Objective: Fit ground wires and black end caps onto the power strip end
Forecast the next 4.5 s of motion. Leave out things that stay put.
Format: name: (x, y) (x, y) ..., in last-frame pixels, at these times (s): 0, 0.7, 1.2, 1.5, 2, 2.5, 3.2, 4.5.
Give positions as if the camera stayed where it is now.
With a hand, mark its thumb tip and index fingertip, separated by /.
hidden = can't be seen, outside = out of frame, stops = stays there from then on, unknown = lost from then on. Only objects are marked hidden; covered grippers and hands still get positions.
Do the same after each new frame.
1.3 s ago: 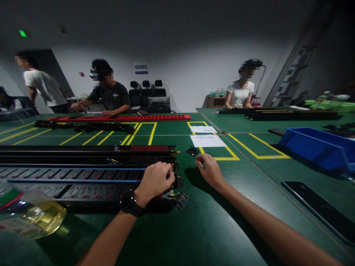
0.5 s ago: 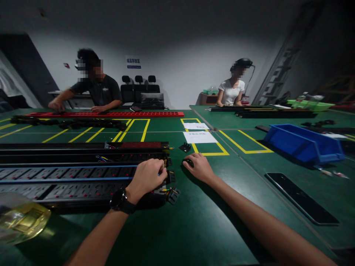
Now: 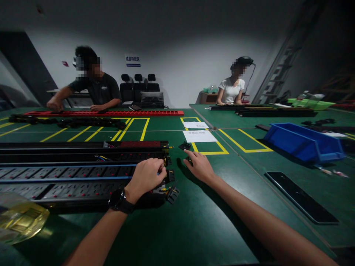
right hand: (184, 160)/(184, 153) (184, 161)/(184, 155) (177, 152)/(174, 144) (172, 151)/(173, 154) (172, 151)/(172, 154) (173, 153)/(173, 153) (174, 153)/(173, 149) (170, 152)/(172, 154)

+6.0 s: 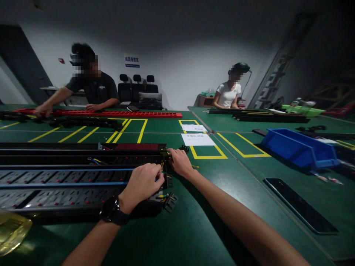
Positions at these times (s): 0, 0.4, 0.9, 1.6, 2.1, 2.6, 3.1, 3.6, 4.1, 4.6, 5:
yellow-green ground wire: (169, 154) (168, 154) (170, 154) (171, 156) (170, 155) (180, 148) (191, 167) (173, 161) (170, 155) stops
right hand: (171, 158)/(167, 152) (171, 158)/(168, 152) (172, 157)/(171, 155) (172, 157)/(171, 153) (172, 156)/(171, 154) (177, 148)/(176, 144) (188, 165)/(184, 164) (171, 158)/(170, 153) (171, 156)/(172, 152) (171, 154)/(171, 149) (173, 154)/(170, 154)

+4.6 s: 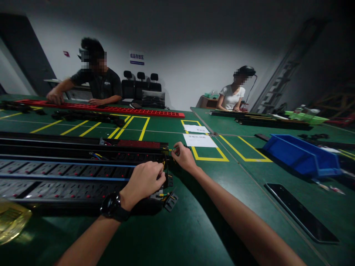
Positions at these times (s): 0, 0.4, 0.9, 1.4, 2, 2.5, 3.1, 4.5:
black plastic end cap: (187, 148) (187, 148) (187, 148) (185, 148) (187, 148) (179, 151) (178, 151) (175, 151)
right hand: (173, 153)/(173, 149) (174, 154)/(171, 153) (190, 143)/(185, 138) (184, 147)/(185, 141) (188, 150)/(189, 141) (180, 152)/(179, 142) (178, 151)/(178, 143) (170, 152)/(176, 147)

